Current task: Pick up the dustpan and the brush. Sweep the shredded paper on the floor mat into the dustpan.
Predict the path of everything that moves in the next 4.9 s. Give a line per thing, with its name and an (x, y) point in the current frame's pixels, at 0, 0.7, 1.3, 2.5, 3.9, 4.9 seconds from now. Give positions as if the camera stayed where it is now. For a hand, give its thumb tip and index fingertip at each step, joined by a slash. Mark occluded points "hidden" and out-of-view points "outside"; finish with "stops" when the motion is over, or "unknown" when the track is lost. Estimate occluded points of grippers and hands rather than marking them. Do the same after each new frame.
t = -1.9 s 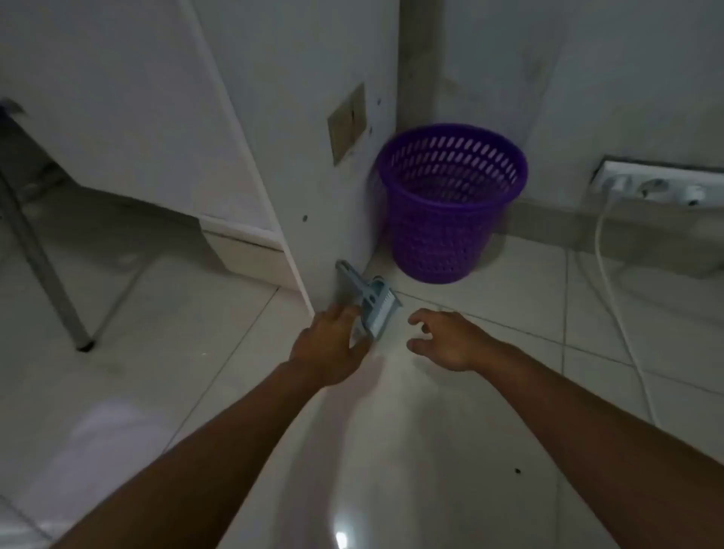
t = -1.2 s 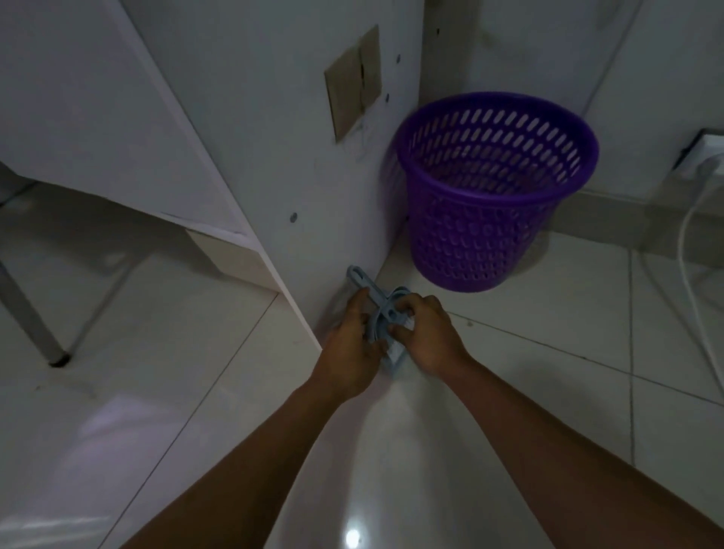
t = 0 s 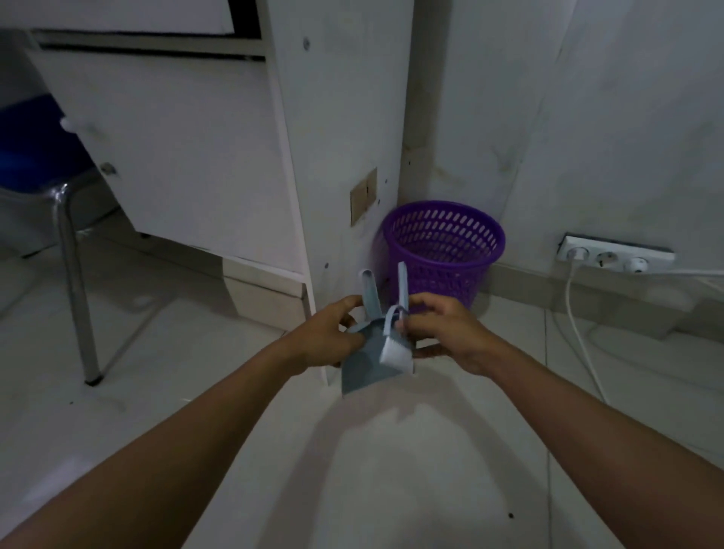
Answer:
small blue-gray dustpan: (366, 358) (329, 380) (95, 505) outside outside outside
small hand brush with white bristles: (398, 334) (357, 349) (152, 436) outside outside outside
left hand: (371, 331)/(375, 300) (338, 345)/(328, 335) (96, 456)/(62, 430) outside outside outside
right hand: (396, 329)/(395, 312) (368, 339)/(363, 340) (159, 401)/(158, 398) outside outside outside

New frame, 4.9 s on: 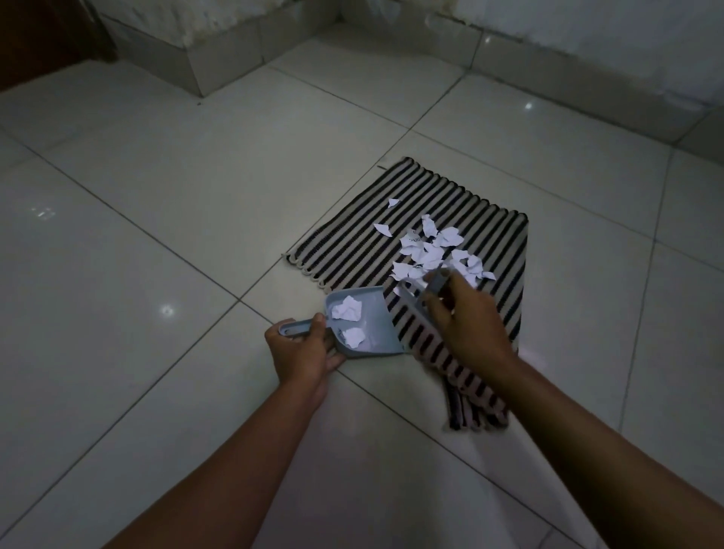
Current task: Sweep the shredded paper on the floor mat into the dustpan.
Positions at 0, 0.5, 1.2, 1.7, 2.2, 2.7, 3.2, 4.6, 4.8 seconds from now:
small blue-gray dustpan: (364, 323) (355, 310) (351, 296) (342, 299) (365, 316) (404, 331) (388, 329) (378, 311) (372, 311)
small hand brush with white bristles: (422, 299) (411, 283) (414, 251) (375, 287) (421, 297) (481, 322) (435, 319) (429, 302) (442, 289)
shredded white paper: (436, 258) (436, 250) (415, 251) (442, 262) (435, 249) (443, 266) (444, 263) (442, 258) (436, 252)
left hand: (324, 321)/(304, 321) (316, 303)/(296, 303) (313, 289)/(294, 290) (306, 298)/(286, 299) (327, 318)/(309, 319) (367, 329)/(345, 330) (352, 328)/(330, 328) (343, 305)/(324, 302) (337, 305)/(318, 303)
right hand: (427, 292)/(426, 281) (413, 275)/(411, 271) (414, 244)/(416, 238) (376, 280)/(374, 277) (435, 279)/(434, 269) (486, 317)/(483, 307) (439, 318)/(437, 304) (435, 295)/(430, 290) (448, 283)/(444, 273)

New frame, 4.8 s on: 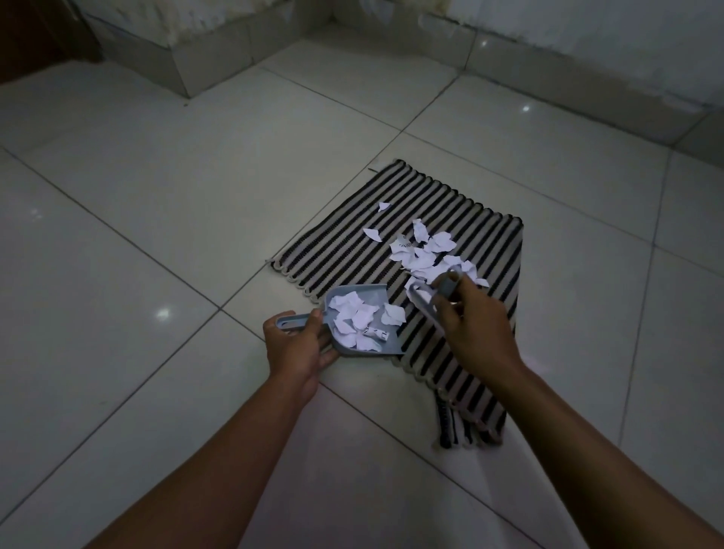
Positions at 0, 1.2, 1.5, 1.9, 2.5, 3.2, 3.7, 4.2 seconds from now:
small blue-gray dustpan: (360, 320) (360, 315) (359, 309) (349, 299) (331, 273) (316, 273) (327, 291) (345, 293)
small hand brush with white bristles: (431, 299) (393, 314) (390, 310) (378, 250) (385, 203) (351, 255) (360, 272) (407, 276)
shredded white paper: (428, 258) (433, 263) (433, 262) (441, 245) (414, 267) (427, 258) (431, 257) (429, 245)
left hand: (322, 315)/(303, 312) (324, 313)/(309, 315) (322, 307)/(306, 307) (309, 296)/(292, 295) (291, 271)/(280, 269) (278, 272)/(262, 271) (291, 294)/(276, 298) (309, 293)/(294, 291)
right hand: (437, 292)/(433, 281) (399, 303)/(395, 300) (395, 302)/(390, 296) (382, 241)/(378, 230) (392, 190)/(392, 180) (350, 249)/(349, 250) (362, 264)/(360, 260) (413, 266)/(410, 257)

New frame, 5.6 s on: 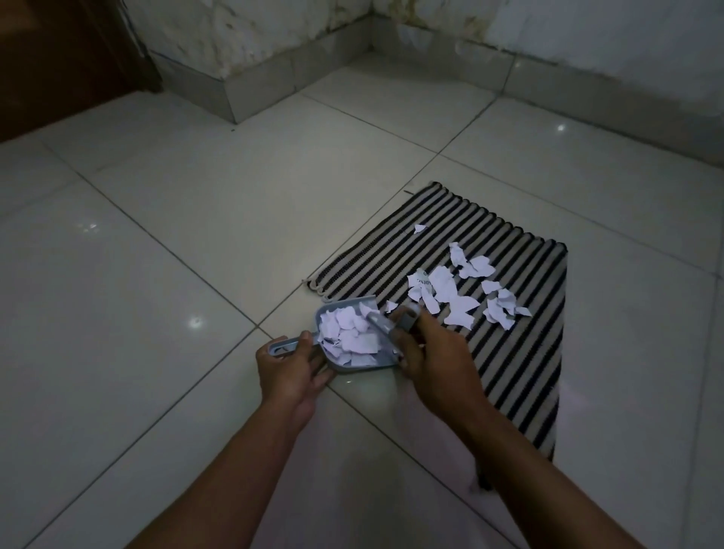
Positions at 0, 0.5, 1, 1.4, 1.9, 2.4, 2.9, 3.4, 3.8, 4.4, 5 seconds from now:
small blue-gray dustpan: (353, 335) (353, 340) (351, 333) (353, 318) (362, 336) (358, 330) (407, 327) (387, 338) (369, 342) (352, 341) (341, 333)
small hand brush with white bristles: (390, 327) (412, 334) (412, 331) (407, 293) (402, 333) (392, 310) (541, 286) (474, 327) (439, 341) (388, 345) (354, 334)
shredded white paper: (351, 334) (349, 338) (348, 330) (350, 316) (361, 334) (352, 329) (401, 326) (381, 339) (364, 341) (349, 340) (337, 332)
left hand: (313, 335)/(299, 334) (312, 344)/(299, 345) (311, 341)/(294, 345) (312, 316)/(297, 314) (325, 343)/(311, 342) (320, 333)/(303, 336) (370, 331)/(353, 331) (347, 346)/(328, 347) (327, 349)/(310, 350) (317, 349)/(302, 351) (307, 339)/(292, 340)
right hand: (397, 328)/(388, 319) (421, 329)/(418, 319) (417, 323)/(414, 316) (414, 283)/(411, 272) (405, 331)/(403, 318) (395, 303)/(392, 294) (552, 288)/(550, 276) (476, 324)/(471, 317) (440, 343)/(434, 330) (392, 347)/(386, 344) (361, 340)/(354, 330)

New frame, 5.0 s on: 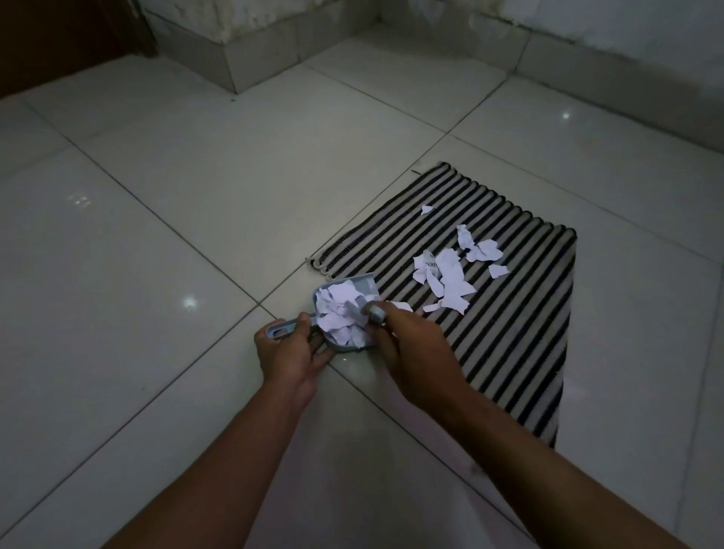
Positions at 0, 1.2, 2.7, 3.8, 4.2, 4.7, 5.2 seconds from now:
small blue-gray dustpan: (345, 314) (379, 316) (371, 298) (374, 310) (370, 305) (370, 301) (387, 312)
small hand brush with white bristles: (362, 314) (463, 302) (424, 277) (441, 295) (454, 284) (428, 261) (499, 291)
shredded white paper: (340, 312) (372, 316) (365, 296) (367, 309) (363, 305) (366, 300) (385, 312)
left hand: (310, 318)/(295, 319) (336, 320)/(318, 322) (331, 299)/(317, 298) (331, 310)/(313, 314) (327, 305)/(310, 308) (326, 300)/(309, 304) (346, 310)/(329, 310)
right hand: (370, 319)/(361, 310) (467, 295)/(467, 276) (430, 276)/(427, 276) (445, 289)/(440, 283) (459, 274)/(456, 264) (436, 252)/(434, 240) (507, 279)/(511, 264)

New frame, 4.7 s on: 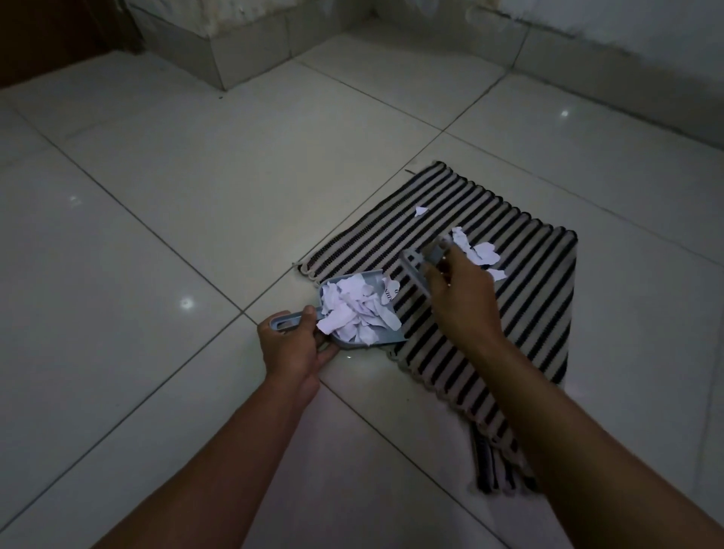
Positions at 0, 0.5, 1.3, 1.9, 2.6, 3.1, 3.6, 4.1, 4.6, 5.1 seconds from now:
small blue-gray dustpan: (360, 309) (377, 320) (371, 310) (374, 298) (372, 299) (378, 279) (376, 273) (381, 275) (409, 293) (411, 291)
small hand brush with white bristles: (420, 267) (495, 299) (461, 283) (439, 284) (423, 279) (448, 263) (458, 239) (426, 264) (532, 260) (492, 271)
shredded white paper: (355, 308) (375, 320) (369, 309) (370, 298) (368, 297) (377, 278) (374, 272) (378, 274) (408, 293) (411, 291)
left hand: (313, 308)/(295, 312) (334, 319)/(317, 319) (329, 307)/(311, 308) (334, 295)/(318, 294) (334, 293)/(316, 292) (339, 274)/(319, 274) (339, 272)/(323, 273) (342, 274)/(326, 274) (371, 292)/(351, 291) (372, 288)/(353, 288)
right hand: (428, 258)/(426, 244) (504, 287)/(508, 270) (465, 274)/(466, 264) (448, 271)/(447, 260) (415, 278)/(411, 278) (455, 249)/(455, 246) (462, 225)/(462, 215) (434, 246)/(433, 236) (545, 242)/(552, 225) (496, 261)/(495, 252)

